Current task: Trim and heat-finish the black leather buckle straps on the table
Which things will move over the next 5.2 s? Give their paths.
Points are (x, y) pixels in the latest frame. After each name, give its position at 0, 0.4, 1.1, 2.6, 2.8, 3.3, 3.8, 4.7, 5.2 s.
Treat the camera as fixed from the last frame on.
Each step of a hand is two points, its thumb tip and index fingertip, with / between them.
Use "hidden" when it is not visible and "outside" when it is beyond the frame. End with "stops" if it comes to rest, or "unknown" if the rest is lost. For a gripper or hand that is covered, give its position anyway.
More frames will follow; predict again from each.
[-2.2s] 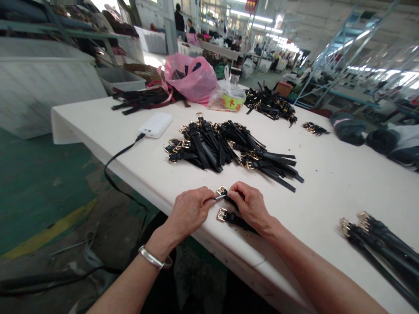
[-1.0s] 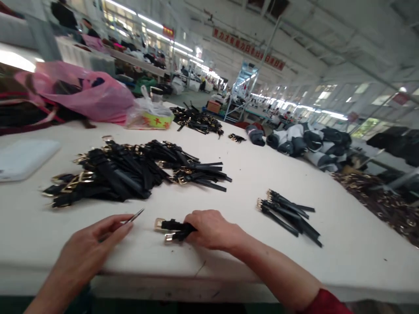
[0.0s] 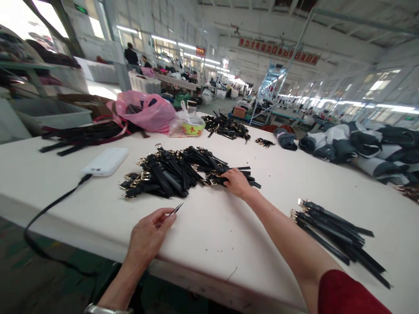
small thread snips with purple handle: (174, 211) (174, 212) (191, 235) (196, 231) (197, 232) (197, 233) (193, 234) (202, 234) (204, 233)
black leather strap with gold buckle: (224, 181) (220, 214) (220, 227) (226, 247) (227, 246) (226, 248) (225, 245) (221, 235) (221, 232)
left hand: (176, 215)/(175, 213) (176, 216)/(175, 213) (192, 238)/(196, 231) (193, 236)/(199, 233) (193, 237)/(199, 232) (193, 236)/(198, 237) (193, 238)/(199, 233) (196, 240)/(203, 230) (197, 238)/(205, 235)
right hand: (225, 185)/(219, 180) (216, 215)/(214, 212) (216, 231)/(212, 225) (205, 223)/(206, 226) (205, 222)/(207, 227) (208, 218)/(210, 223) (215, 240)/(221, 236) (216, 236)/(218, 236) (217, 237)/(217, 236)

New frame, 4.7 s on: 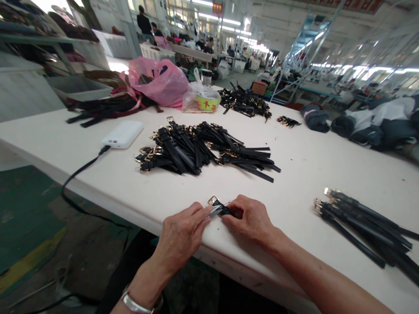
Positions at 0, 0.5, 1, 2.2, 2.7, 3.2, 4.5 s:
small thread snips with purple handle: (213, 213) (215, 212) (213, 213) (209, 198) stops
left hand: (207, 218)/(214, 209) (208, 217)/(216, 214) (208, 216)/(215, 215) (215, 204)/(213, 212) (215, 205)/(213, 210) (215, 206)/(214, 213) (212, 203)/(212, 211)
right hand: (228, 217)/(230, 216) (228, 217)/(228, 216) (229, 217)/(227, 215) (221, 220)/(225, 218) (222, 218)/(221, 214) (223, 220)/(229, 217) (222, 211)/(221, 216)

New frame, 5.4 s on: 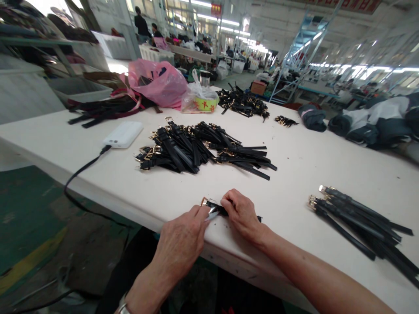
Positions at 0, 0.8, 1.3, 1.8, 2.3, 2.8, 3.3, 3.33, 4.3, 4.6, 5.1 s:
small thread snips with purple handle: (211, 215) (210, 214) (211, 212) (191, 211) (199, 204) (200, 209) (210, 225) (211, 226) (214, 222) (199, 220) (204, 225)
left hand: (204, 220)/(209, 215) (203, 218)/(207, 215) (201, 220)/(210, 216) (201, 212)/(197, 199) (206, 204)/(204, 213) (203, 211)/(202, 217) (203, 231)/(208, 225) (204, 231)/(209, 226) (206, 230)/(215, 225) (194, 229)/(199, 219) (198, 230)/(203, 228)
right hand: (224, 200)/(225, 208) (225, 197)/(228, 207) (225, 198)/(227, 207) (224, 212)/(222, 208) (226, 212)/(226, 211) (222, 215)/(217, 216) (222, 210)/(221, 215) (222, 210)/(222, 215) (221, 211)/(222, 216) (219, 209)/(221, 214) (217, 209)/(219, 214)

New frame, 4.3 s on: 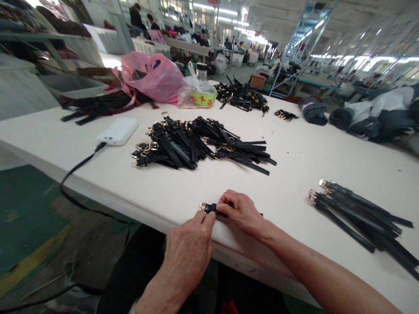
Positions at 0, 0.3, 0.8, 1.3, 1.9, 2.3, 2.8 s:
small thread snips with purple handle: (212, 219) (197, 216) (202, 221) (203, 219) (176, 210) (181, 188) (185, 184)
black leather strap with gold buckle: (227, 212) (230, 212) (230, 213) (231, 213) (226, 214) (297, 197) hidden
left hand: (204, 226)/(213, 221) (191, 226)/(197, 216) (196, 227)/(201, 224) (195, 226)/(204, 225) (179, 212)/(182, 202) (184, 189)/(185, 181) (186, 186)/(184, 177)
right hand: (219, 207)/(220, 213) (217, 206)/(219, 211) (215, 205)/(217, 210) (211, 214)/(213, 218) (226, 229)/(213, 209) (295, 201)/(290, 194) (246, 163)/(248, 146)

